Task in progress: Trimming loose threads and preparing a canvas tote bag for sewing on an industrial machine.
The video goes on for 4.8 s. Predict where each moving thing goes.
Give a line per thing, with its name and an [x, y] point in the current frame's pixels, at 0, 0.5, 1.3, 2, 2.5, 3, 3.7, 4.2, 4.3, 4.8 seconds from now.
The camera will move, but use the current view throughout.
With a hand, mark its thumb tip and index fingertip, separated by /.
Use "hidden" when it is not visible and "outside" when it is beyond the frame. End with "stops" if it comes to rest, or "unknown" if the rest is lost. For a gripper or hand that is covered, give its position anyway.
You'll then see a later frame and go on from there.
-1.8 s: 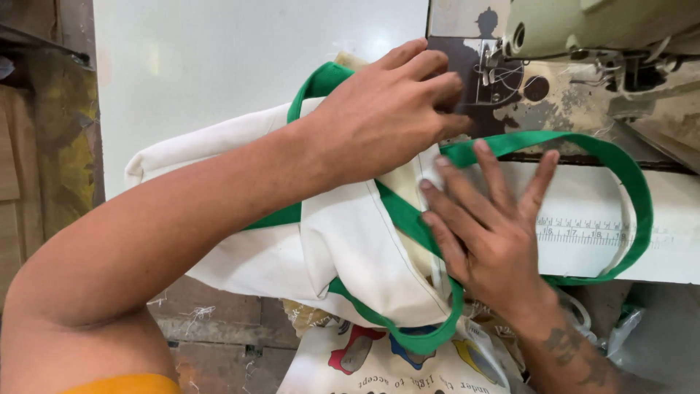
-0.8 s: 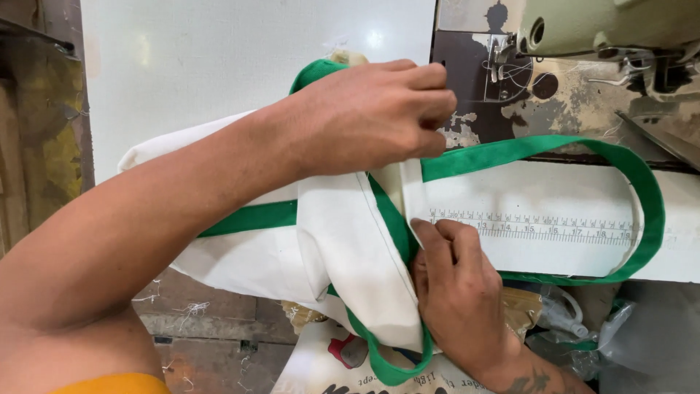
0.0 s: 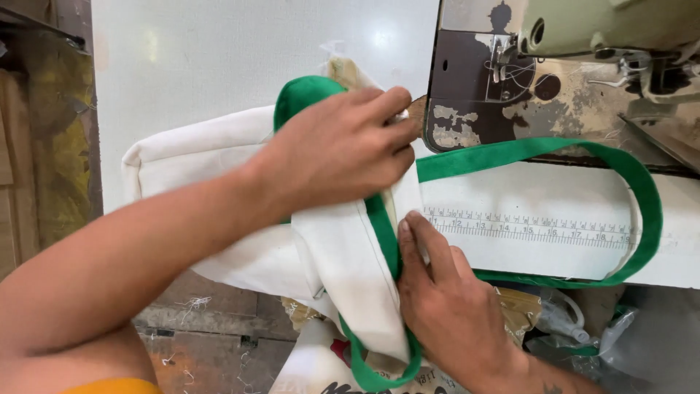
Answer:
white canvas tote bag with green handles: [306, 213] [298, 209] [335, 170] [341, 160] [353, 156] [359, 135] [377, 154] [374, 167] [383, 172] [327, 203]
left hand: [397, 151]/[382, 151] [406, 207]/[398, 140] [461, 169]/[474, 92] [468, 156]/[495, 45] [471, 138]/[486, 27] [494, 102]/outside [477, 143]/[498, 58] [339, 204]/[324, 129] [326, 202]/[337, 160] [455, 281]/[470, 219]
right hand: [418, 260]/[404, 222] [400, 235]/[397, 181] [518, 95]/[511, 89] [449, 198]/[464, 144] [453, 187]/[474, 125] [494, 168]/[488, 97] [495, 179]/[509, 111] [480, 177]/[492, 116] [494, 192]/[508, 110] [435, 198]/[447, 145]

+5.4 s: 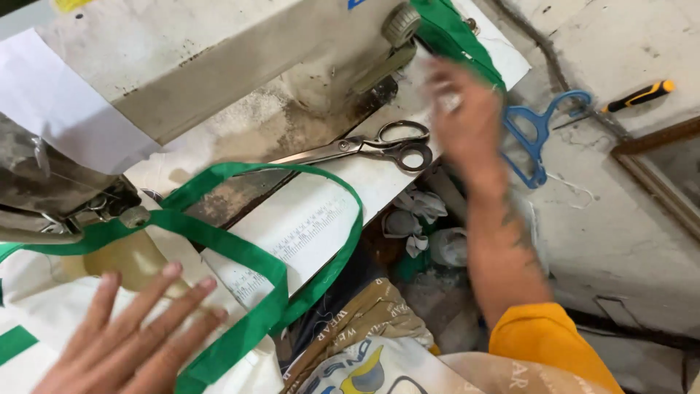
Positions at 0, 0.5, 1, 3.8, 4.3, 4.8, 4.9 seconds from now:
white canvas tote bag with green handles: [131, 312] [119, 315] [78, 336] [103, 357] [67, 380] [99, 367] [68, 388]
green zipper strip: hidden [479, 62] outside hidden hidden [209, 341] [210, 340]
left hand: outside/[224, 310] [129, 341]/[121, 305] [162, 303]/[106, 229] [160, 270]/[115, 234] [245, 319]/[262, 250] outside outside
right hand: [425, 89]/[427, 60] [483, 52]/[489, 54] outside unknown

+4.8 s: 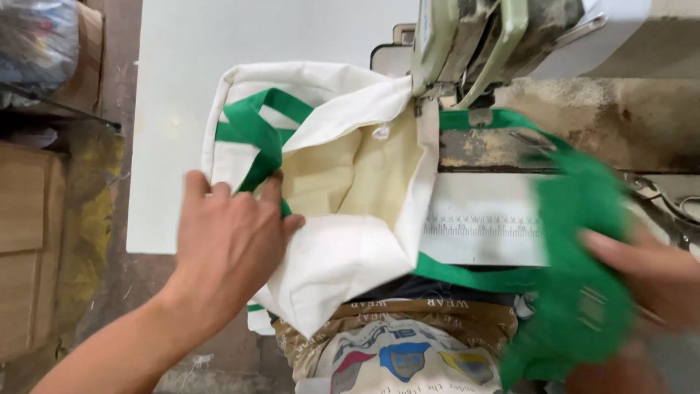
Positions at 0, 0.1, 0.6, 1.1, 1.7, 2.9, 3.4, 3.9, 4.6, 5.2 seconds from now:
white canvas tote bag with green handles: [328, 192] [329, 192] [319, 193] [321, 186] stops
green zipper strip: [580, 263] [478, 249] [408, 237] [413, 222] [407, 218] [404, 222] [405, 221] [403, 221] [405, 216] [407, 213]
left hand: [303, 218]/[264, 209] [296, 196]/[300, 160] [393, 165]/[393, 137] [395, 169]/[395, 132] [416, 170]/[409, 129] [408, 182]/[403, 130] [409, 178]/[405, 127] [411, 176]/[411, 126] [423, 171]/[410, 121] [423, 172]/[412, 121]
right hand: [620, 247]/[658, 135] [466, 263]/[481, 211] [435, 194]/[397, 177] [419, 192]/[429, 139] [430, 179]/[430, 163] [418, 188]/[439, 158] [444, 158]/[447, 156] [439, 163]/[449, 163] [427, 167]/[429, 134] [423, 167]/[426, 132]

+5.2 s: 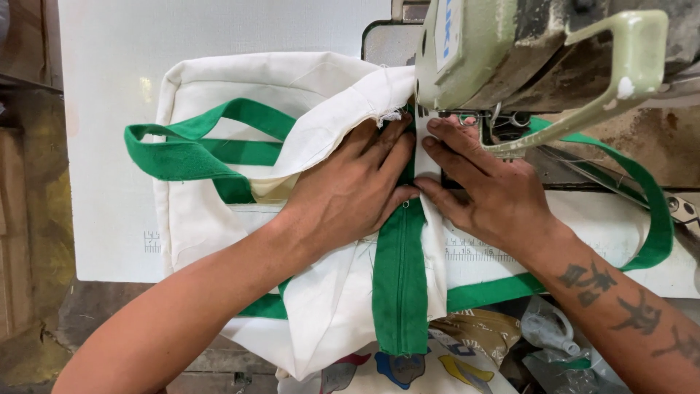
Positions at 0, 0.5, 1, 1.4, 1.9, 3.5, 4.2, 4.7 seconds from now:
green zipper strip: [400, 239] [398, 237] [398, 233] [397, 235] [400, 223] stops
left hand: [420, 189]/[409, 128] [418, 186]/[414, 120] [414, 185]/[416, 119] [412, 191]/[421, 145] [408, 201]/[415, 153] [413, 225]/[421, 151] [414, 220]/[412, 129] [415, 223]/[416, 134]
right hand: [420, 181]/[425, 140] [416, 180]/[427, 128] [416, 178]/[426, 129] [467, 131]/[485, 111] [421, 196]/[423, 157] [455, 112]/[479, 77] [428, 181]/[429, 139] [424, 190]/[427, 144]

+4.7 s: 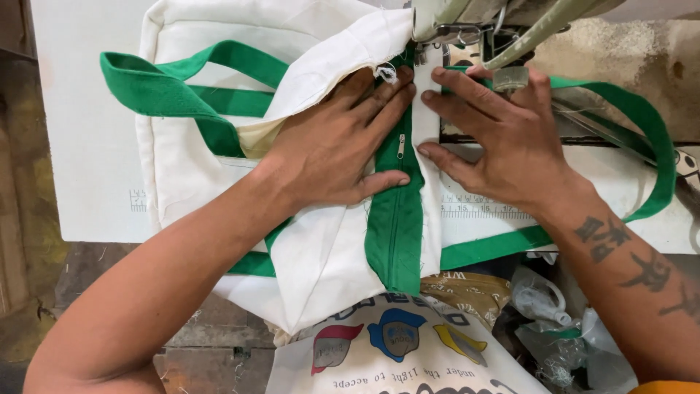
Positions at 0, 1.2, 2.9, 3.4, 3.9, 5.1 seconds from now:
white canvas tote bag with green handles: [284, 153] [280, 155] [279, 159] [285, 162] [302, 173] [307, 170]
green zipper strip: [395, 181] [394, 173] [395, 171] [400, 181] [397, 171] [410, 184]
left hand: [412, 181]/[414, 85] [410, 177]/[419, 98] [406, 184]/[421, 105] [422, 218]/[420, 168] [390, 327]/[388, 318] [401, 182]/[479, 114]
right hand: [422, 148]/[426, 98] [487, 70]/[514, 28] unknown

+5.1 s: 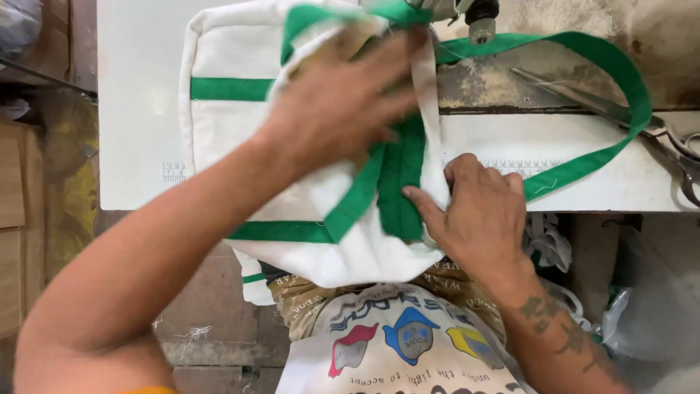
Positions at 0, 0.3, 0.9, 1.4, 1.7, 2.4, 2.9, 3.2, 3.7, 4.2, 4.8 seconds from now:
white canvas tote bag with green handles: [312, 137] [307, 137] [300, 137] [299, 136] [293, 136] stops
green zipper strip: [402, 148] [401, 131] [394, 135] stops
small white label: hidden hidden hidden hidden hidden hidden hidden hidden hidden [544, 8] [531, 1]
left hand: [394, 146]/[453, 72] [359, 74]/[365, 69] [384, 151]/[404, 130] [395, 165]/[419, 128] [395, 166]/[409, 114] [394, 165]/[411, 114] [393, 165]/[410, 114] [393, 165]/[409, 114] [389, 168]/[407, 117] [392, 163]/[409, 112] [392, 163]/[408, 113]
right hand: [410, 190]/[454, 185] [428, 193]/[438, 192] [425, 209]/[434, 195] [433, 144]/[444, 99] [412, 162]/[411, 101] [426, 85]/[432, 73] [462, 39]/outside [444, 48]/[476, 14] [533, 36]/[526, 40] [483, 59]/[524, 14] [514, 46]/[519, 57]

